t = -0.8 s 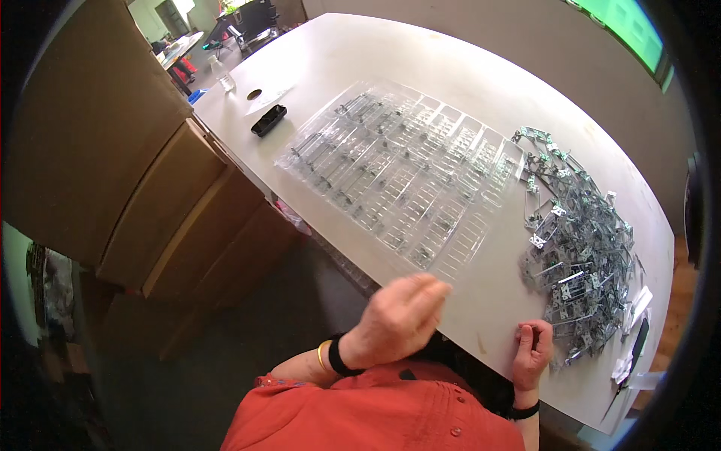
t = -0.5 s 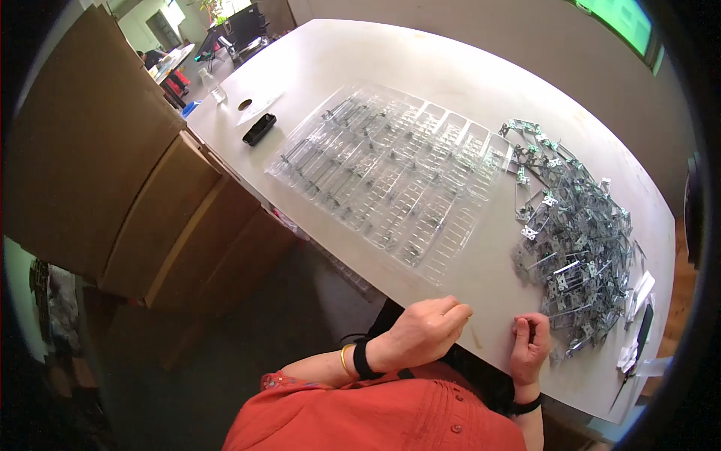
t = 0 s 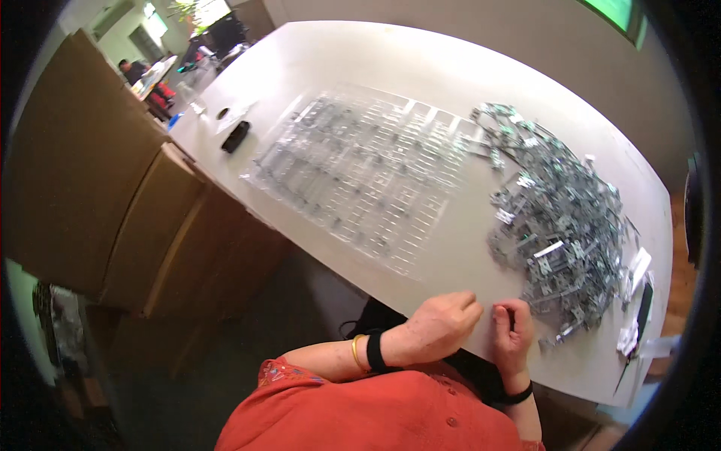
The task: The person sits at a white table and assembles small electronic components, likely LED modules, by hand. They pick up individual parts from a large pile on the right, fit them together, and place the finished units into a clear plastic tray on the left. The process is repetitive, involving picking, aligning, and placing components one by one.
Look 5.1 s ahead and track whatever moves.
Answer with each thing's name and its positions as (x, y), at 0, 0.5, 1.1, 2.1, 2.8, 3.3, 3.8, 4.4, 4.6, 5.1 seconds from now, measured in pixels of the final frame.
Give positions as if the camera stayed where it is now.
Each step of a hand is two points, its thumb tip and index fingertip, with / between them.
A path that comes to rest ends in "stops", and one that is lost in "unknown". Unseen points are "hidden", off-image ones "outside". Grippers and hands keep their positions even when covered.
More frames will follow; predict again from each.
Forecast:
rectangular metal bracket frame: (514, 200) (514, 200) (516, 187) (513, 185) (511, 217) (501, 270) (476, 281) (478, 281) stops
left hand: (470, 321)/(473, 314) (499, 286)/(504, 259) (505, 225)/(503, 211) (501, 208)/(499, 206) (492, 216)/(493, 214) (478, 283)/(481, 280) (456, 281)/(463, 266) (496, 277)/(502, 263) (518, 293)/(538, 266) (540, 395)/(570, 406)
right hand: (500, 310)/(501, 310) (490, 328)/(494, 322) (493, 341)/(498, 335) (492, 340)/(498, 334) (492, 340)/(497, 333) (498, 337)/(500, 333) (503, 334)/(503, 331) (502, 336)/(502, 334) stops

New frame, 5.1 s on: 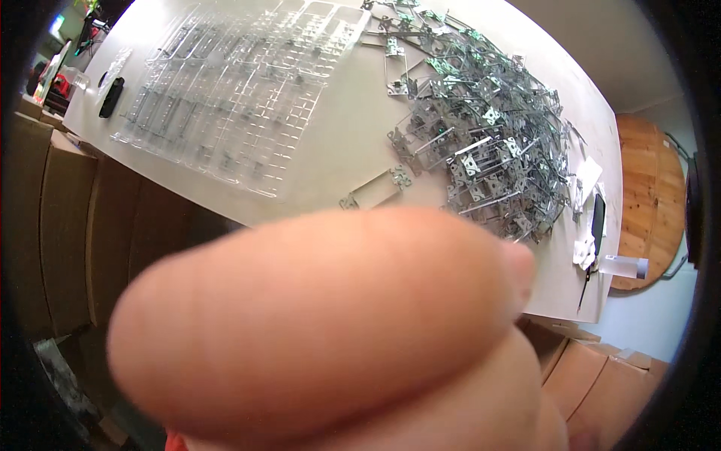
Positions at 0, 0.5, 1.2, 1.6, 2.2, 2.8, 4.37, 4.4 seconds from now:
rectangular metal bracket frame: (375, 189) (375, 189) (375, 189) (414, 188) (405, 206) (397, 223) (400, 235) (399, 233)
left hand: (491, 388)/(546, 426) (493, 352)/(543, 367) (394, 197)/(395, 169) (391, 192)/(395, 180) (391, 185)/(394, 184) (391, 207)/(399, 207) (370, 258)/(379, 217) (369, 257)/(377, 216)
right hand: (424, 258)/(427, 251) (420, 258)/(423, 252) (422, 258)/(427, 251) (421, 259)/(425, 251) (426, 256)/(428, 251) (435, 245)/(435, 243) stops

